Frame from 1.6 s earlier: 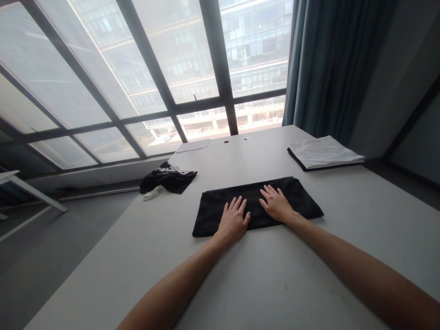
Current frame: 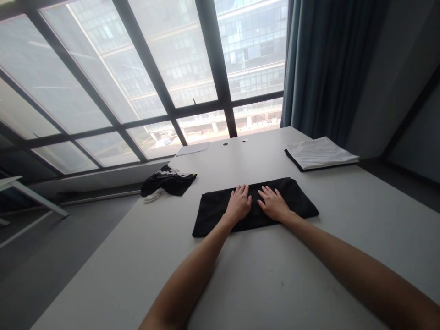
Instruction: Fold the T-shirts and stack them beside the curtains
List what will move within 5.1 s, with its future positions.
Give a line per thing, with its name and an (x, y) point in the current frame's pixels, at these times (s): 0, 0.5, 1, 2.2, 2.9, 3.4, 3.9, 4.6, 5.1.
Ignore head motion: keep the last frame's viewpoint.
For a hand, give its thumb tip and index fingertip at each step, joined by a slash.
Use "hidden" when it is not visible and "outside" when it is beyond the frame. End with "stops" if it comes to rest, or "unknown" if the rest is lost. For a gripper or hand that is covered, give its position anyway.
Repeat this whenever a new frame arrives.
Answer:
plain black T-shirt: (254, 206) (254, 206) (256, 205) (241, 207) (239, 208) (241, 206) (224, 201) (220, 210) (220, 211)
left hand: (251, 196)/(248, 186) (253, 195)/(248, 187) (253, 196)/(248, 187) (263, 191)/(258, 188) (268, 197)/(258, 189) (256, 180)/(248, 173) (213, 185)/(211, 178) (201, 207)/(201, 196) (200, 210)/(200, 201)
right hand: (258, 201)/(258, 191) (264, 187)/(263, 180) (291, 188)/(294, 186) (272, 196)/(263, 192) (267, 208)/(270, 211) (277, 175)/(274, 179) (252, 220)/(245, 196) (251, 226)/(237, 212) (249, 228)/(234, 214)

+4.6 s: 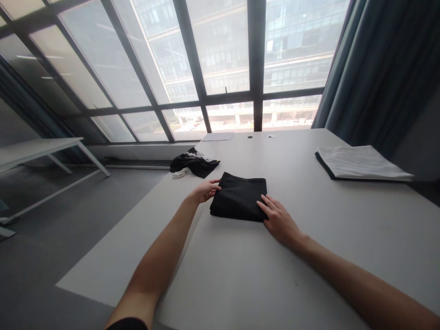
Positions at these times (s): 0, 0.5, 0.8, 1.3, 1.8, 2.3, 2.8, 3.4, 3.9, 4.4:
plain black T-shirt: (240, 197) (239, 199) (239, 198) (246, 199) (252, 206) (261, 217) stops
left hand: (222, 190)/(223, 181) (221, 194)/(221, 185) (221, 183)/(218, 176) (242, 197)/(242, 186) (247, 194)/(244, 184) (258, 206)/(255, 192) (258, 206)/(255, 192) (252, 201)/(248, 190) (258, 209)/(258, 195) (258, 208)/(252, 191)
right hand: (268, 219)/(256, 202) (266, 221)/(254, 204) (265, 220)/(252, 205) (269, 224)/(252, 212) (266, 206)/(262, 192) (267, 203)/(268, 192) (264, 216)/(262, 200) (272, 204)/(274, 192) (264, 218)/(260, 201) (264, 218)/(261, 201)

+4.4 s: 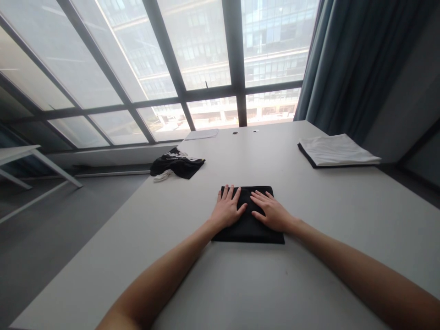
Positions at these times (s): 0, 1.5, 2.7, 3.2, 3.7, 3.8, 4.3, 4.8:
plain black T-shirt: (249, 214) (249, 214) (284, 202) (307, 180) (342, 136) (342, 137) (335, 143) (329, 147)
left hand: (246, 205)/(239, 188) (255, 197)/(251, 184) (260, 191)/(255, 187) (274, 174)/(269, 163) (316, 134)/(308, 125) (317, 134)/(308, 126) (314, 142)/(306, 135) (317, 141)/(310, 136)
right hand: (253, 213)/(248, 197) (262, 214)/(258, 197) (300, 198)/(301, 199) (321, 178)/(318, 172) (357, 133)/(355, 129) (354, 133)/(354, 130) (351, 140)/(348, 137) (333, 137)/(333, 134)

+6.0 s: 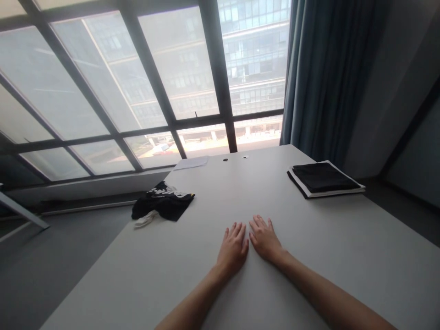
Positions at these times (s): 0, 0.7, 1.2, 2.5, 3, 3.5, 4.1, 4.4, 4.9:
black T-shirt with white and yellow print: (163, 203) (163, 203) (163, 203) (163, 202) (169, 186) (222, 210) (225, 211) (225, 211) (241, 227)
left hand: (246, 240)/(246, 226) (247, 241)/(248, 227) (248, 244)/(249, 228) (185, 205)/(185, 203) (181, 172)/(182, 171) (234, 203)/(238, 199) (208, 208)/(207, 199) (211, 213)/(208, 203) (223, 224)/(224, 210)
right hand: (252, 232)/(249, 221) (252, 234)/(249, 222) (254, 235)/(250, 223) (254, 234)/(251, 224) (253, 234)/(250, 224) (256, 224)/(252, 214) (246, 235)/(240, 219) (250, 228)/(240, 225) (265, 259)/(260, 257)

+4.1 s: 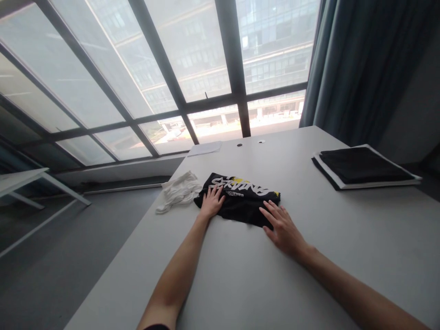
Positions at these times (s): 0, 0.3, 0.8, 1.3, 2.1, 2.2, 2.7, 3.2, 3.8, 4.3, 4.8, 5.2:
black T-shirt with white and yellow print: (241, 199) (240, 201) (260, 221) (263, 223) (256, 208) (254, 208) (263, 188) (259, 186) stops
left hand: (224, 196)/(222, 186) (227, 201)/(224, 190) (241, 213)/(240, 198) (254, 208)/(243, 201) (252, 220)/(243, 205) (250, 226)/(242, 210) (238, 193)/(234, 180) (225, 192)/(224, 186) (243, 198)/(235, 187) (232, 188)/(230, 182) (223, 190)/(222, 184) (225, 191)/(226, 189)
right hand: (267, 227)/(259, 210) (271, 220)/(259, 215) (290, 256)/(284, 252) (276, 226)/(265, 219) (279, 189)/(273, 183) (277, 187)/(272, 181) (290, 192)/(290, 188) (294, 186)/(287, 179) (288, 189)/(290, 193) (284, 189)/(281, 190) (292, 182)/(289, 180) (295, 185)/(291, 181)

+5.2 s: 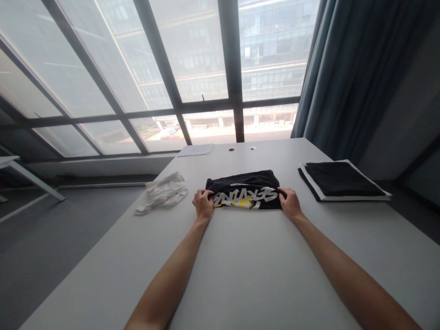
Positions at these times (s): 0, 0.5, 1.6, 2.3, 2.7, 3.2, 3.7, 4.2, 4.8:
black T-shirt with white and yellow print: (244, 192) (245, 193) (244, 193) (246, 193) (244, 193) (245, 193) (244, 200) (244, 202) (256, 216)
left hand: (211, 196)/(213, 193) (210, 198)/(215, 195) (238, 209)/(241, 207) (211, 196)/(212, 190) (211, 198)/(213, 190) (233, 202)/(239, 197) (240, 210)/(243, 204) (231, 208)/(238, 210) (231, 185)/(234, 179)
right hand: (280, 194)/(277, 189) (282, 195)/(280, 194) (278, 196)/(280, 191) (280, 191)/(277, 190) (272, 197)/(269, 191) (260, 216)/(249, 203) (251, 219)/(243, 217) (264, 198)/(264, 194) (275, 241)/(278, 245)

